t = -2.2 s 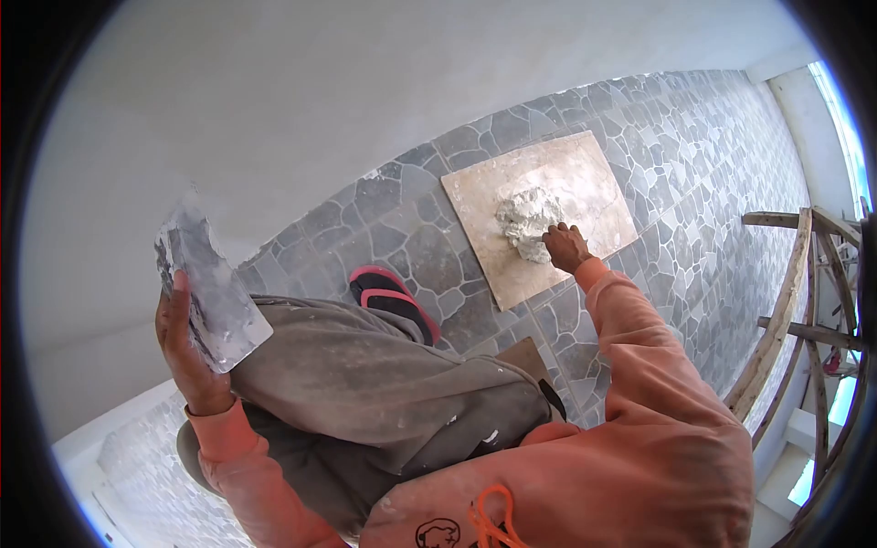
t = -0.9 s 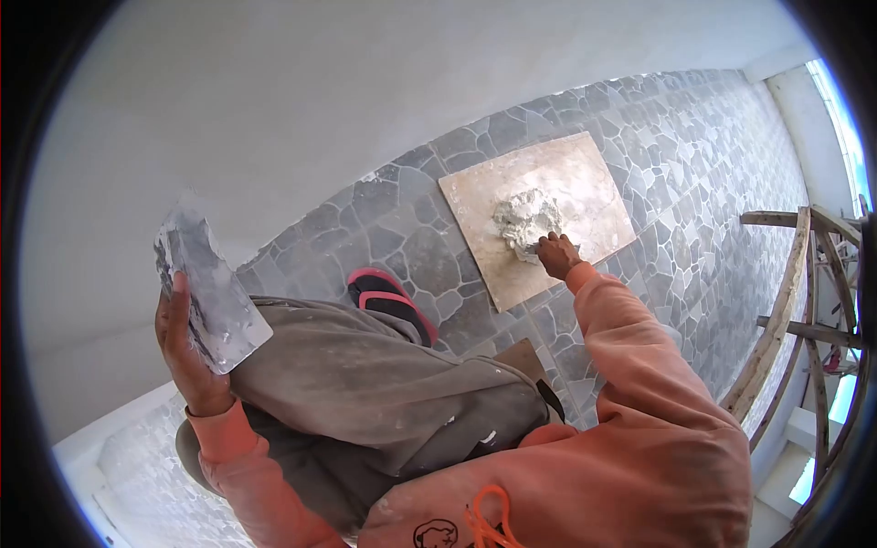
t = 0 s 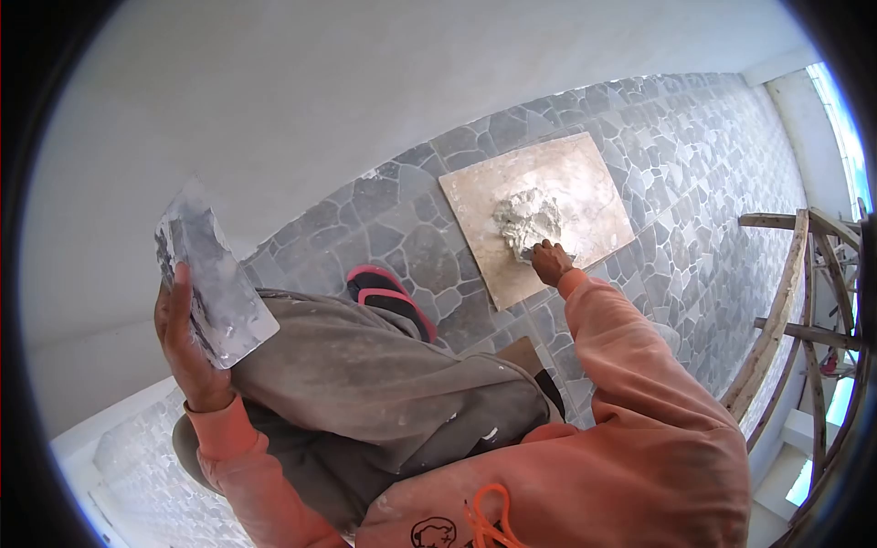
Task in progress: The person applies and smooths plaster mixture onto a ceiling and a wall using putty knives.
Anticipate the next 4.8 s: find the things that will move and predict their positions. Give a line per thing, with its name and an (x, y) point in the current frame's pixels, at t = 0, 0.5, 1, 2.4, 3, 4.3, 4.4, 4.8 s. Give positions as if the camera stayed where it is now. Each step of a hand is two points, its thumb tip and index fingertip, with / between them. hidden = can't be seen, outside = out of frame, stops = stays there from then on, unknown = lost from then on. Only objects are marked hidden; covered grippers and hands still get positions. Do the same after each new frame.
dark metal putty blade: (534, 255) (538, 240) (527, 261) (532, 248) (531, 258) (539, 246) (539, 246) (546, 233)
right hand: (539, 261)/(537, 261) (545, 251)/(543, 250) (530, 274)/(531, 271) (541, 257)/(538, 254) (542, 271)/(536, 263) (548, 253)/(546, 251) (552, 255)/(549, 253) (559, 244)/(555, 240)

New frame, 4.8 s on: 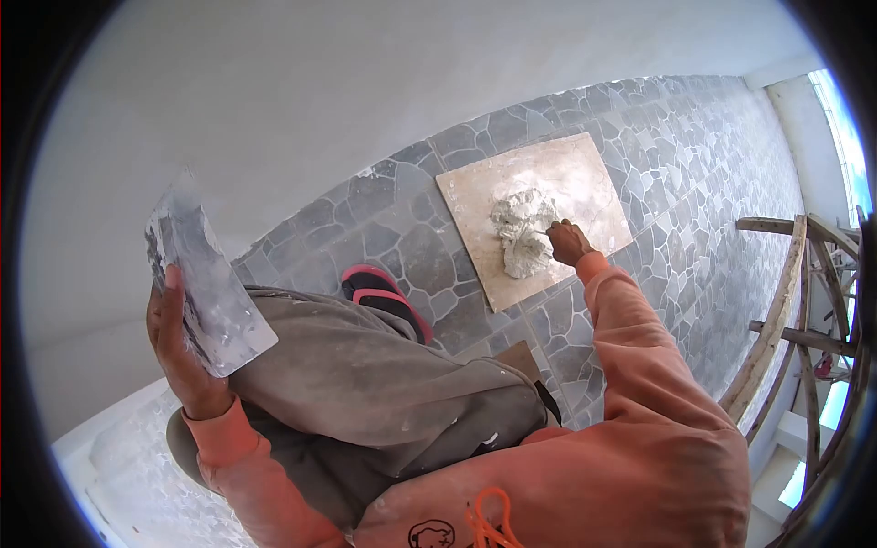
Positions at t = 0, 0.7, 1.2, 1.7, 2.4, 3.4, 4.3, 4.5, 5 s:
plaster-coated wide metal putty blade: (208, 279) (212, 280) (217, 274) (214, 276) (221, 267) stops
dark metal putty blade: (544, 234) (556, 235) (550, 255) (563, 237) (562, 236) (543, 275) (521, 261) (533, 245) (560, 280)
left hand: (168, 277)/(182, 247) (170, 274)/(186, 245) (174, 270)/(193, 241) (170, 270)/(188, 245) (176, 257)/(196, 232) (178, 260)/(197, 226) (177, 263)/(196, 231) (179, 261)/(196, 230) (185, 273)/(188, 234)
right hand: (557, 246)/(553, 242) (565, 246)/(561, 240) (556, 265)/(553, 261) (570, 247)/(568, 242) (571, 248)/(567, 240) (547, 288)/(541, 277) (539, 254)/(535, 250) (557, 236)/(553, 234) (564, 285)/(566, 284)

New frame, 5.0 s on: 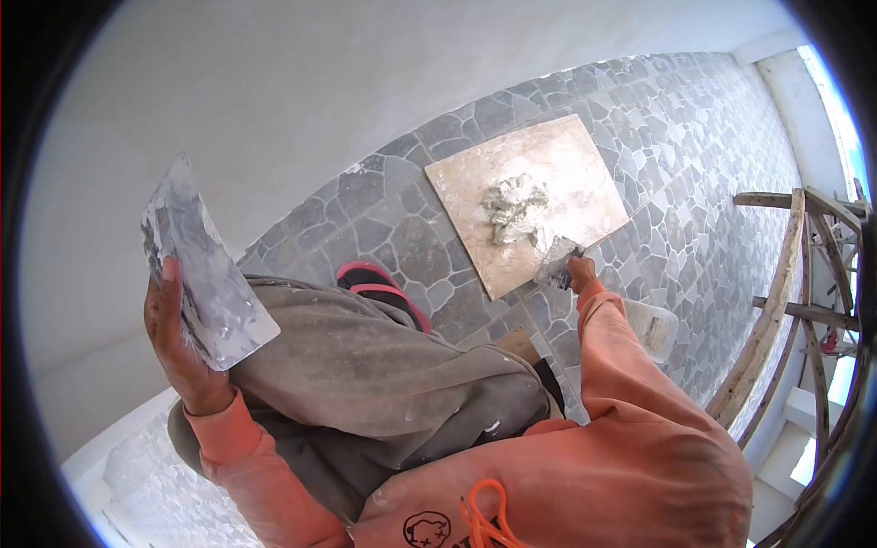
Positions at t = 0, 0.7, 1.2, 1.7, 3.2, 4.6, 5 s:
plaster-coated wide metal putty blade: (207, 269) (209, 262) (207, 270) (210, 259) (243, 251) (497, 201) (497, 200)
dark metal putty blade: (556, 263) (515, 235) (579, 245) (526, 265) (532, 238) (569, 177) (560, 164)
left hand: (173, 279)/(174, 241) (166, 259)/(184, 230) (164, 264)/(183, 239) (171, 252)/(188, 227) (203, 242)/(213, 217) (432, 156)/(478, 157) (429, 164)/(468, 172)
right hand: (561, 268)/(563, 267) (529, 247)/(531, 239) (583, 238)/(584, 236) (530, 280)/(534, 270) (545, 239)/(542, 230) (556, 225)/(575, 171) (584, 203)/(573, 162)

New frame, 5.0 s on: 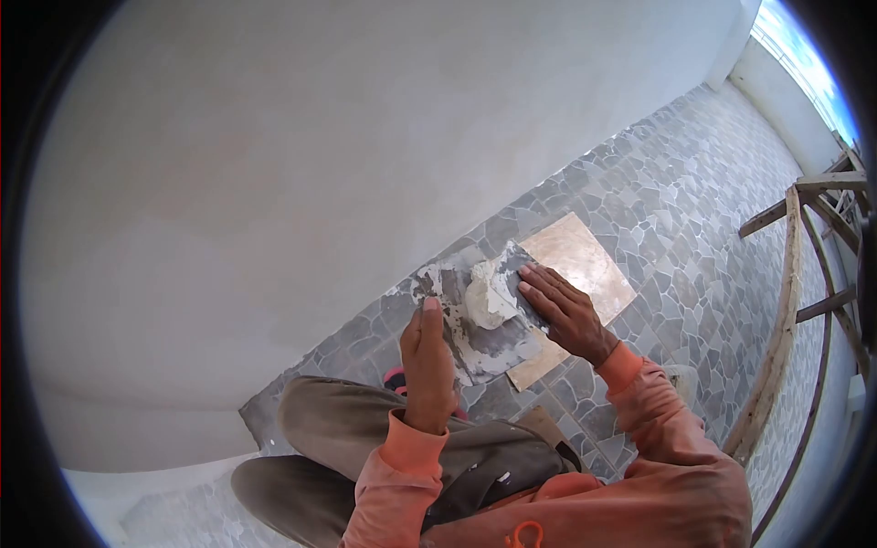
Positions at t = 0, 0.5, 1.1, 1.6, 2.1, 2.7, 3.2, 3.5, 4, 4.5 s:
plaster-coated wide metal putty blade: (473, 318) (450, 326) (431, 340) (358, 324) (337, 361) (277, 294) (242, 373) (242, 353) (241, 367) (245, 370)
dark metal putty blade: (518, 284) (548, 274) (483, 323) (498, 355) (416, 401) (351, 330) (249, 361) (248, 335) (232, 348) (226, 348)
cardboard-topped bucket seat: (540, 425) (540, 425) (540, 425) (540, 425) (540, 425) (540, 425) (435, 534) (437, 547) (435, 504) (434, 447)
left hand: (429, 302)/(454, 303) (396, 308)/(432, 299) (385, 321)/(419, 315) (304, 320)/(340, 304) (284, 383)/(323, 364) outside (393, 524)/(414, 525) (388, 514)/(409, 514) (347, 536)/(365, 531) (340, 536)/(356, 531)
right hand: (543, 305)/(522, 283) (570, 248)/(548, 248) (477, 286)/(473, 303) (505, 332)/(502, 333) (411, 368)/(400, 351) (342, 325)/(323, 293) (247, 361)/(241, 345) (246, 347)/(247, 321) (227, 361)/(234, 331) (238, 379)/(245, 352)

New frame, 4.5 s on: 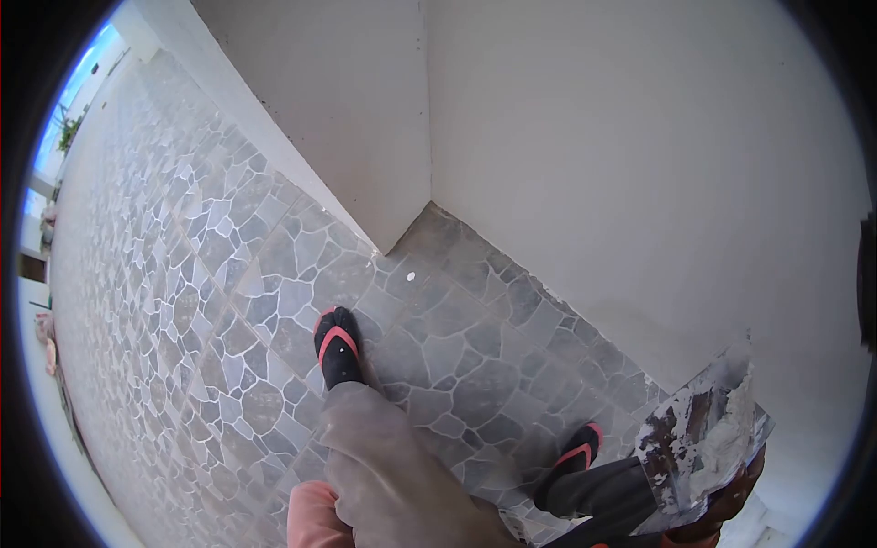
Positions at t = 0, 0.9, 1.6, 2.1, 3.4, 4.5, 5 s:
plaster-coated wide metal putty blade: (699, 438) (678, 434) (645, 424) (592, 386) (548, 350) (601, 401) (713, 501)
dark metal putty blade: (748, 438) (735, 429) (718, 416) (677, 386) (632, 413) (610, 527) outside
cardboard-topped bucket seat: (532, 525) (530, 525) (527, 520) (451, 490) hidden hidden hidden
left hand: (336, 454)/(348, 457) (340, 451)/(351, 454) (328, 440)/(337, 444) (273, 390)/(282, 399) (367, 346)/(365, 356) (283, 330)/(289, 336) (114, 211)/(184, 191)
right hand: (703, 454)/(710, 411) (681, 453)/(689, 417) (674, 432)/(682, 402) (625, 400)/(639, 380) (613, 433)/(629, 398) (644, 516)/(646, 475) outside

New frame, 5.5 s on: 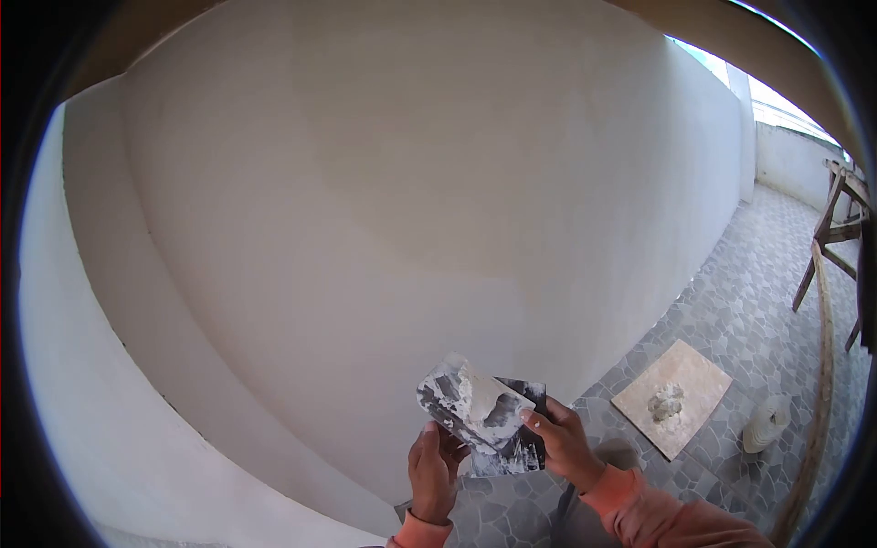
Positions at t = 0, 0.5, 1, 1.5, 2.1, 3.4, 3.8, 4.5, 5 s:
plaster-coated wide metal putty blade: (474, 404) (474, 401) (474, 397) (471, 398) (456, 406) (469, 421) (502, 430) (475, 423) (466, 429)
dark metal putty blade: (511, 432) (511, 428) (508, 427) (517, 427) (541, 417) (552, 407) (556, 394) (545, 415) (566, 424)
left hand: (429, 424)/(452, 418) (432, 420)/(454, 413) (437, 411)/(455, 412) (435, 409)/(448, 402) (422, 405)/(435, 398) (436, 417)/(452, 415) (466, 424)/(484, 427) (440, 421)/(455, 423) (430, 431)/(445, 429)
right hand: (524, 410)/(515, 404) (525, 411)/(516, 405) (524, 408)/(514, 409) (534, 410)/(534, 424) (551, 408)/(539, 405) (554, 394)/(541, 399) (550, 402)/(537, 407) (552, 396)/(544, 402) (567, 407)/(558, 407)

